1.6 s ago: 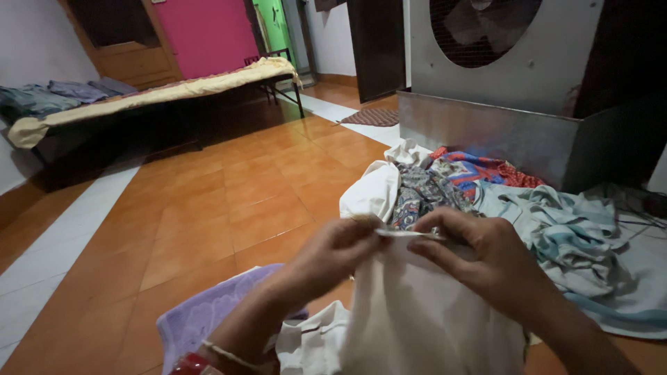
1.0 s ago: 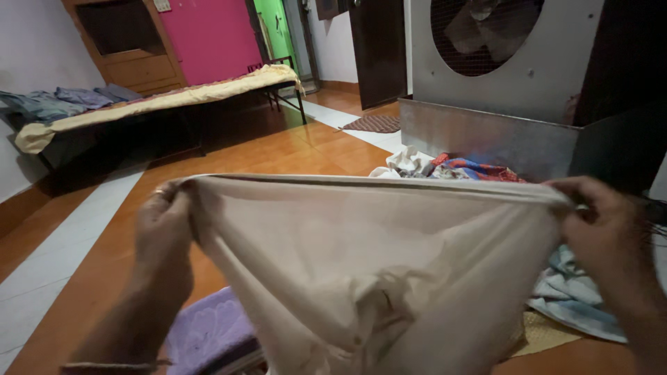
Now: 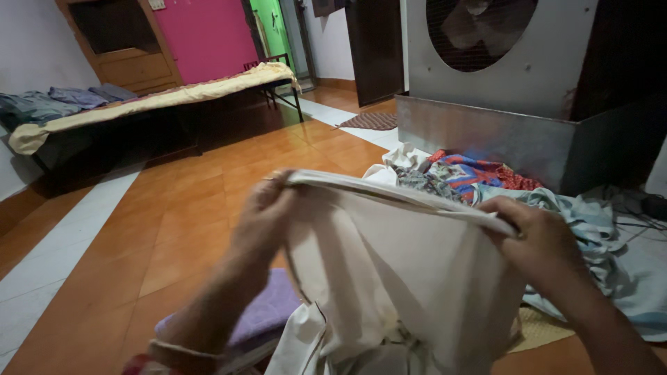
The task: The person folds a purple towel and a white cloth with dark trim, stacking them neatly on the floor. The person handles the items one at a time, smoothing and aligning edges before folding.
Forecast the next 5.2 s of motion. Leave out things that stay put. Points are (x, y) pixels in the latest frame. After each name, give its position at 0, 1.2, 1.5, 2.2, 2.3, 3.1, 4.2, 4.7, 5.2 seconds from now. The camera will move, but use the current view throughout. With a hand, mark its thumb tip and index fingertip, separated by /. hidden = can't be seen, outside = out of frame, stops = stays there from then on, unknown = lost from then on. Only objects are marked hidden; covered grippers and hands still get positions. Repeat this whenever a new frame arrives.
white cloth with dark trim: (396, 276) (387, 299) (395, 285) (419, 309) (415, 317) (405, 328) (403, 320) (378, 280) (402, 320)
left hand: (296, 185)/(312, 183) (378, 226)/(376, 227) (337, 197)/(341, 200) (397, 295)/(389, 255) (400, 283)/(402, 259) (393, 292)/(404, 280) (398, 294)/(391, 238) (311, 209)/(326, 202) (386, 304)/(368, 228)
right hand: (486, 229)/(478, 215) (428, 245)/(422, 231) (468, 234)/(467, 222) (445, 256)/(423, 231) (436, 258)/(415, 234) (397, 255)/(398, 251) (411, 262)/(401, 248) (467, 253)/(453, 234) (419, 252)/(416, 253)

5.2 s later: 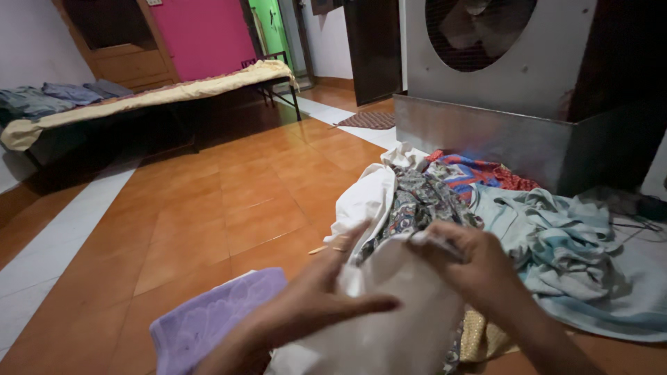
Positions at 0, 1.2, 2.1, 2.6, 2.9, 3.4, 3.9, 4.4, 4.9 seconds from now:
white cloth with dark trim: (401, 321) (361, 262) (411, 305) (376, 267) (386, 257) (426, 319) (383, 292) (373, 251) (437, 306)
left hand: (386, 305)/(368, 227) (149, 159)/(155, 153) (363, 214)/(375, 224) (204, 143)/(222, 144) (143, 142)/(165, 147) (403, 264)/(415, 239) (300, 191)/(314, 186) (254, 120)/(268, 118) (333, 228)/(334, 212)
right hand: (419, 252)/(416, 253) (552, 220)/(547, 202) (431, 244)/(429, 238) (504, 218)/(506, 205) (597, 195)/(598, 185) (439, 238)/(437, 222) (450, 246)/(456, 244) (528, 188)/(504, 206) (488, 203)/(477, 214)

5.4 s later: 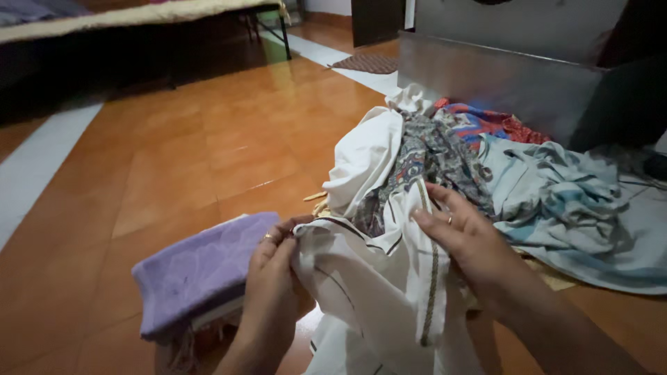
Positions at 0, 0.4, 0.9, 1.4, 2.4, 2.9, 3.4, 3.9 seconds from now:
white cloth with dark trim: (380, 292) (370, 300) (367, 295) (366, 293) (374, 298) (378, 296) (390, 253) (437, 211)
left hand: (295, 238)/(307, 222) (311, 276)/(301, 255) (304, 278)/(302, 269) (309, 284)/(316, 271) (320, 282)/(318, 280) (304, 281)/(301, 270) (338, 175)/(346, 158) (394, 116)/(398, 101)
right hand: (418, 210)/(416, 194) (392, 255)/(399, 229) (401, 262)/(387, 253) (381, 282)/(367, 271) (384, 270)/(390, 272) (396, 248)/(389, 248) (445, 193)/(417, 186) (510, 139)/(486, 128)

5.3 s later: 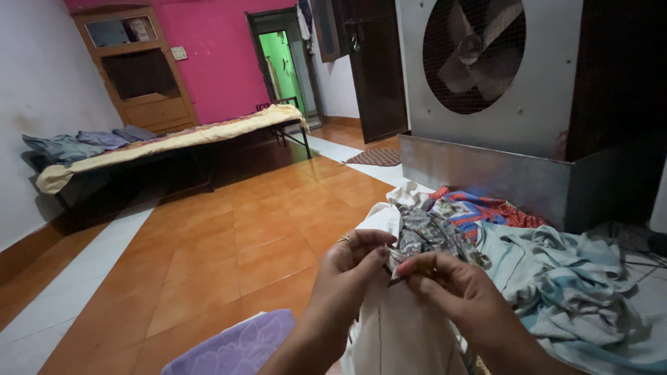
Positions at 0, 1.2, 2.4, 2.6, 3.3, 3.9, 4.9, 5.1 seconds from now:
white cloth with dark trim: (406, 328) (415, 321) (412, 327) (410, 338) (385, 315) (361, 266) (302, 207) (283, 206)
left hand: (383, 250)/(390, 242) (390, 272)/(392, 260) (368, 254)/(393, 273) (382, 264)/(401, 265) (346, 229)/(361, 244) (302, 97)/(323, 105) outside outside
right hand: (416, 282)/(402, 276) (454, 259)/(439, 256) (420, 274)/(396, 261) (415, 279)/(392, 262) (411, 285)/(407, 284) (434, 279)/(436, 283) (462, 305)/(467, 296) (456, 307)/(456, 304)

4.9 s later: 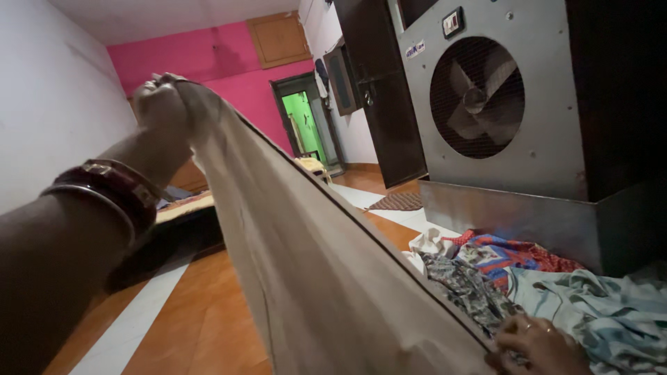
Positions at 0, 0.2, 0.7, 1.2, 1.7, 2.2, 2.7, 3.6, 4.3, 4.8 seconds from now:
white cloth with dark trim: (323, 266) (307, 266) (390, 300) (425, 329) (398, 322) (378, 322) (379, 320) (369, 326) (365, 335) outside
left hand: (179, 70)/(195, 77) (181, 67)/(197, 75) (380, 177)/(386, 185) (410, 229)/(419, 247) (373, 216)/(384, 232) (352, 219)/(366, 232) (349, 215)/(363, 231) (296, 208)/(311, 214) (258, 224)/(270, 233) (446, 346)/(460, 331)
right hand: (493, 359)/(498, 349) (488, 361)/(488, 358) (475, 295)/(470, 278) (463, 305)/(462, 297) (447, 327)/(466, 337) (424, 363)/(416, 344) (439, 356)/(431, 355) (475, 357)/(465, 347) (473, 329)/(477, 324) (446, 332)/(441, 329)

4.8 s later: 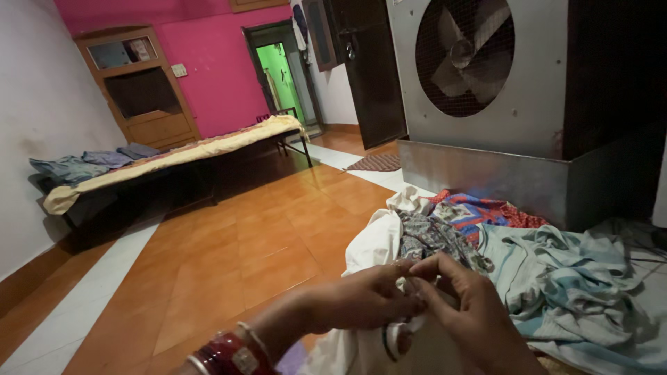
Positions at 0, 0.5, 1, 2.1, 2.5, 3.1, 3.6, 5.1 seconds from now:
white cloth with dark trim: (391, 344) (376, 301) (314, 281) (406, 269) (365, 279) (445, 320) (367, 350) (387, 349)
left hand: (420, 298)/(434, 285) (346, 203)/(353, 207) (248, 153)/(261, 156) (260, 148)/(270, 154) (214, 146)/(226, 156) (325, 219)/(321, 224) (320, 287)/(326, 295) (349, 307)/(359, 295)
right hand: (420, 286)/(415, 283) (419, 289)/(435, 275) (431, 324)/(426, 316) (572, 203)/(582, 202) (570, 211)/(569, 201) (579, 234)/(579, 230) (409, 295)/(405, 289) (423, 347)/(415, 332)

